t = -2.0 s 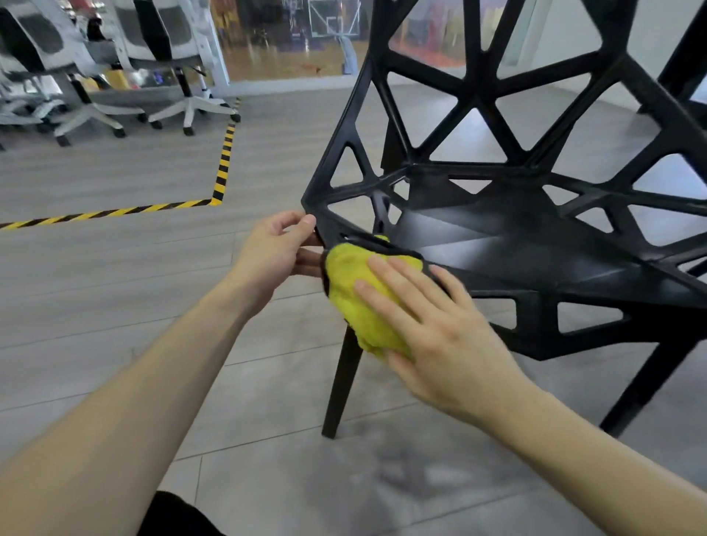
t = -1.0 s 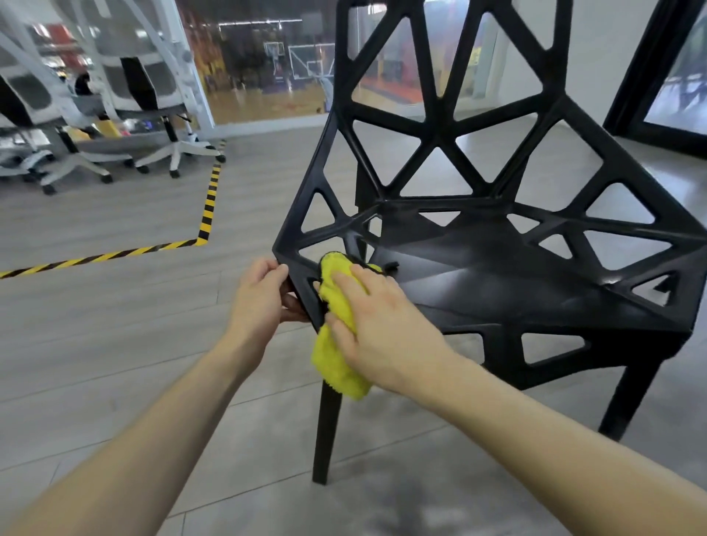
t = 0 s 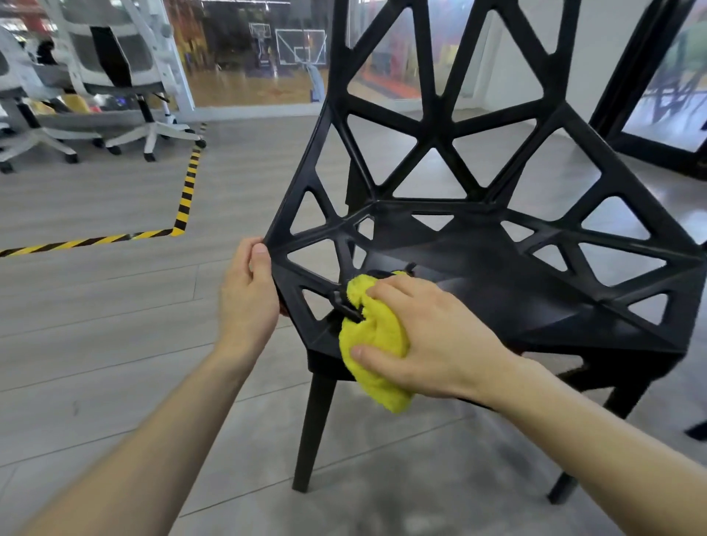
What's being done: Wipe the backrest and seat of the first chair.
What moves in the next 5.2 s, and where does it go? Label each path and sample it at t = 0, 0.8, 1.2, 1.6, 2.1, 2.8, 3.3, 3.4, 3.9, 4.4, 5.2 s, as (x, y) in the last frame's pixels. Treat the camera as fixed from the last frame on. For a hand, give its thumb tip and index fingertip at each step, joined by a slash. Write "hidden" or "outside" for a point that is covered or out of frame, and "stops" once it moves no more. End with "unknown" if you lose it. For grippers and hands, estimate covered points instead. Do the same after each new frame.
yellow cleaning cloth: (376, 340) (409, 355) (589, 346) (475, 335) (420, 279) (420, 256) (415, 231) (393, 235) (402, 302) (380, 136) (278, 11)
black lattice chair: (458, 249) (458, 249) (458, 249) (458, 249) (458, 249) (458, 249) (458, 249) (458, 249) (458, 249) (452, 210) (388, 242)
left hand: (256, 244)/(279, 251) (377, 284)/(349, 304) (404, 292)/(381, 305) (356, 245)/(341, 261) (324, 165)/(297, 160) (307, 175)/(308, 194) (308, 175)/(294, 201) (305, 183)/(293, 200) (318, 206)/(303, 215) outside/(369, 52) (204, 11)/(194, 103)
right hand: (355, 349)/(367, 304) (390, 384)/(404, 326) (569, 342)/(582, 316) (456, 318)/(460, 288) (402, 278)/(406, 246) (393, 255)/(396, 233) (396, 222)/(414, 211) (372, 228)/(384, 215) (390, 313)/(400, 279) (382, 127)/(432, 121) (315, 15)/outside

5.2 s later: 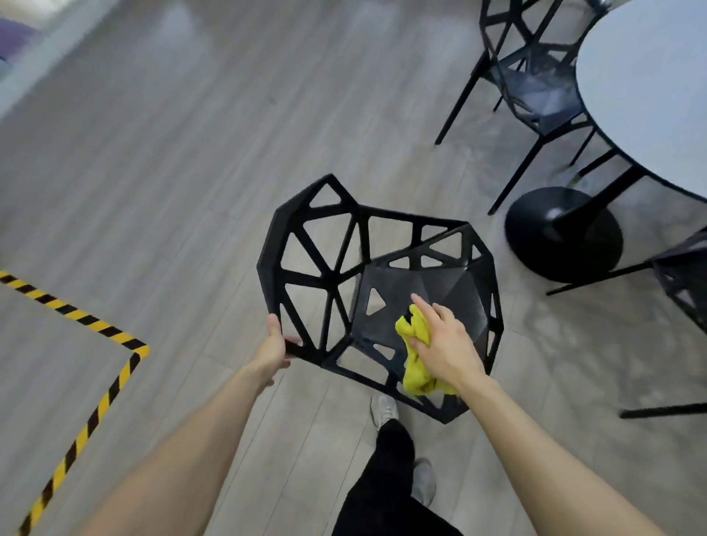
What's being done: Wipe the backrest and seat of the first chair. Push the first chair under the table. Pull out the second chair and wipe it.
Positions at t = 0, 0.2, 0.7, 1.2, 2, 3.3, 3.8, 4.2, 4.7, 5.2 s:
yellow cleaning cloth: (420, 354) (413, 416) (318, 484) (345, 513) (511, 369) outside outside outside outside outside
black lattice chair: (381, 296) (396, 312) (402, 322) (387, 349) (468, 250) (495, 223) stops
left hand: (271, 315)/(303, 345) (310, 363)/(312, 389) (292, 346)/(294, 298) (284, 432)/(273, 381) (450, 306)/(415, 283) outside outside outside outside outside
right hand: (410, 337)/(415, 296) (395, 389)/(382, 357) (298, 423)/(329, 434) (310, 456)/(332, 472) (475, 323)/(492, 339) outside outside outside outside outside

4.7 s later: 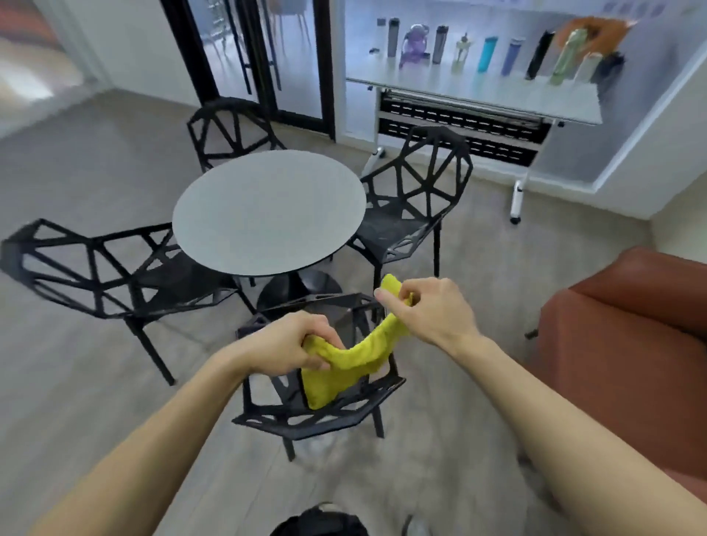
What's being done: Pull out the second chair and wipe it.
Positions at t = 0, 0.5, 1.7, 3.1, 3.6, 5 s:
yellow cleaning cloth: (353, 354) (318, 399) (314, 374) (368, 408) (354, 417) (329, 419)
left hand: (326, 368)/(342, 355) (308, 403)/(309, 398) (274, 383)/(280, 371) (270, 431)/(273, 438) (269, 429)/(272, 437) (288, 453)/(286, 451)
right hand: (386, 293)/(409, 312) (344, 370)/(308, 362) (343, 366)/(341, 364) (368, 434)/(360, 404) (372, 431)/(341, 414) (348, 406)/(326, 417)

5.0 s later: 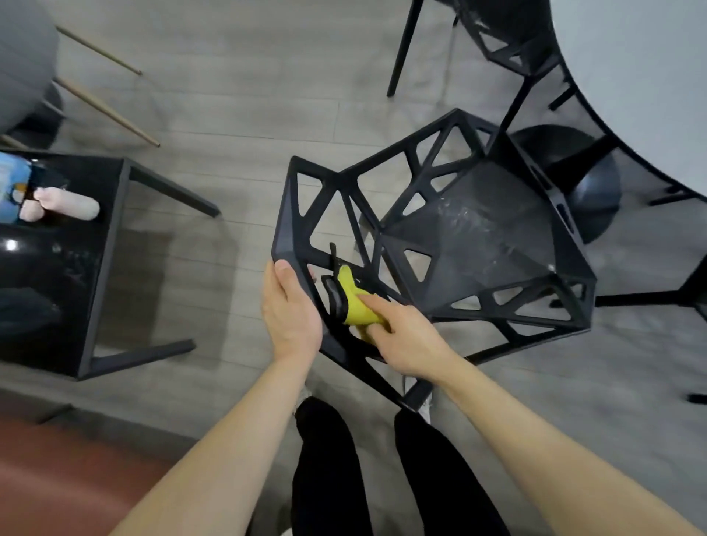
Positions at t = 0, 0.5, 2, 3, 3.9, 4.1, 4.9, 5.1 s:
yellow cleaning cloth: (351, 301) (307, 250) (273, 217) (325, 222) (348, 176) (357, 227) (347, 191) (385, 276)
left hand: (277, 263)/(291, 258) (270, 277)/(293, 277) (269, 277)/(295, 290) (268, 273)/(291, 290) (255, 250)/(268, 245) (264, 226)/(275, 220) (265, 231)/(276, 227) (264, 232)/(276, 227)
right hand: (375, 324)/(354, 295) (347, 291)/(310, 250) (272, 247)/(264, 210) (320, 233)/(324, 201) (357, 177)/(350, 151) (369, 241)/(356, 212) (354, 204)/(344, 172) (396, 291)/(378, 262)

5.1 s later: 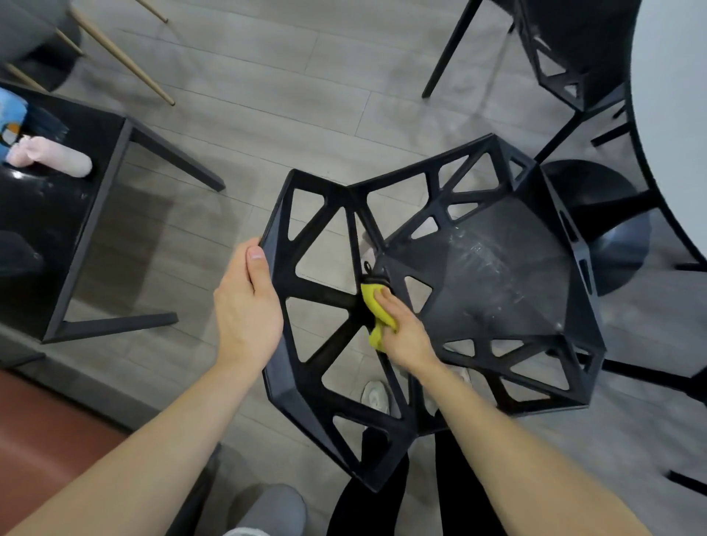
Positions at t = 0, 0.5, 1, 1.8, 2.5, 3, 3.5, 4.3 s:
yellow cleaning cloth: (378, 307) (364, 317) (347, 206) (311, 282) (403, 335) (343, 369) (401, 416) (404, 497)
left hand: (246, 251)/(263, 244) (247, 251)/(266, 244) (235, 253)/(266, 243) (234, 256)/(268, 257) (235, 256)/(253, 290) (233, 261)/(249, 289) (217, 255)/(247, 268) (264, 359)/(288, 344)
right hand: (386, 327)/(374, 291) (375, 334)/(358, 296) (353, 227)/(353, 177) (335, 310)/(294, 265) (413, 337)/(398, 313) (377, 392)/(331, 351) (435, 426)/(389, 390) (440, 530)/(381, 479)

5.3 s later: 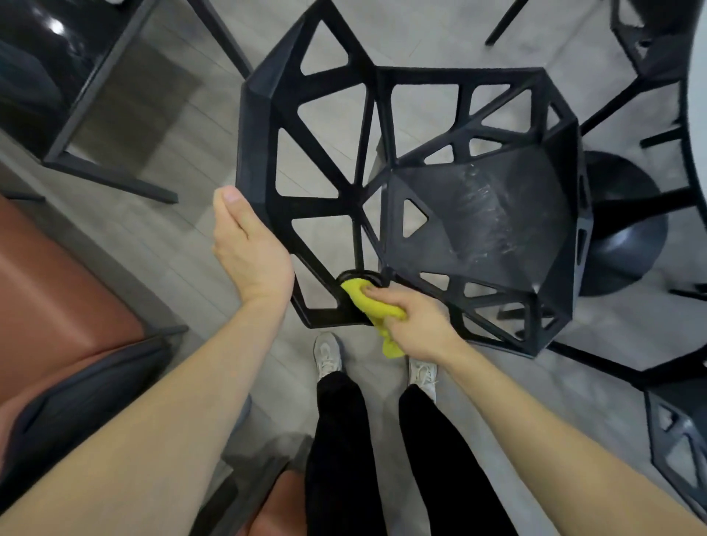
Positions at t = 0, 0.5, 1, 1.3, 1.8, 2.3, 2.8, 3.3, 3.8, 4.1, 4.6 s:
yellow cleaning cloth: (373, 307) (370, 311) (316, 282) (347, 302) (319, 181) (264, 55) (398, 177) (376, 236) (368, 237) (392, 176) (383, 182)
left hand: (225, 202)/(250, 210) (228, 203)/(252, 219) (224, 201)/(247, 210) (227, 202)/(247, 210) (230, 200)/(260, 213) (233, 201)/(266, 214) (227, 144)/(251, 156) (284, 19)/(274, 102) (292, 34)/(292, 44) (303, 51)/outside (301, 56)/(299, 4)
right hand: (390, 317)/(360, 291) (382, 327)/(369, 290) (328, 324)/(317, 265) (349, 331)/(347, 277) (342, 206)/(321, 151) (303, 110)/(256, 44) (411, 175)/(405, 149) (381, 242)/(365, 215) (373, 244)/(367, 218) (388, 182)/(397, 165) (379, 197)/(386, 175)

